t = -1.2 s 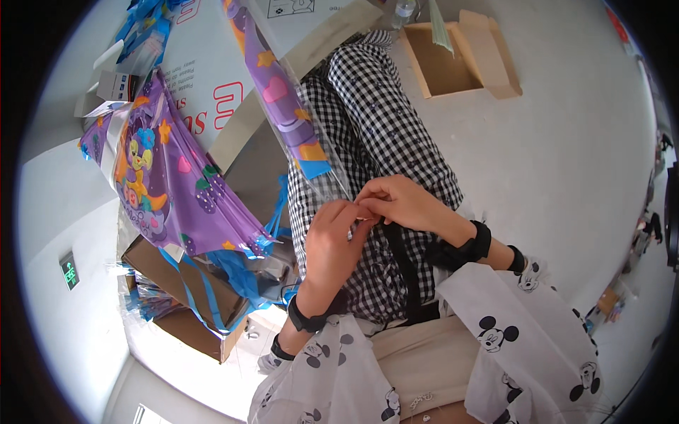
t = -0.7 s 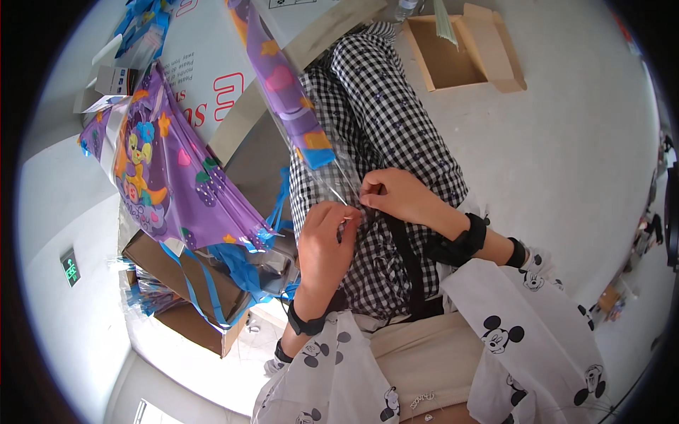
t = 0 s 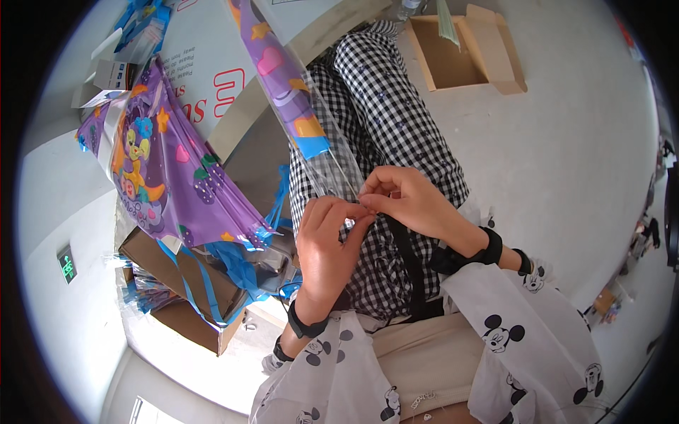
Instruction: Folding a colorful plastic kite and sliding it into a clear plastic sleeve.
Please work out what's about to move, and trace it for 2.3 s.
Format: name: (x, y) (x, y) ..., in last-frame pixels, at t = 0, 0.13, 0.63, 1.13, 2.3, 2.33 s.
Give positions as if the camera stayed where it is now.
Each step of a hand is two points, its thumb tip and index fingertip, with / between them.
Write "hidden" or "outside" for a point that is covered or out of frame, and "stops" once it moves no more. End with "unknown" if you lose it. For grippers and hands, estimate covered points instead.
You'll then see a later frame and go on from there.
rolled purple kite in clear plastic sleeve: (289, 93) (288, 95) (290, 87) (291, 73) (242, 83) (244, 82)
left hand: (368, 219)/(360, 214) (369, 220)/(360, 215) (370, 217)/(361, 216) (353, 257)/(342, 252) (324, 212)/(305, 218) (322, 213)/(304, 219)
right hand: (365, 200)/(368, 199) (365, 202)/(368, 200) (365, 192)/(367, 182) (383, 161)/(374, 154) (351, 211)/(337, 208) (353, 210)/(342, 205)

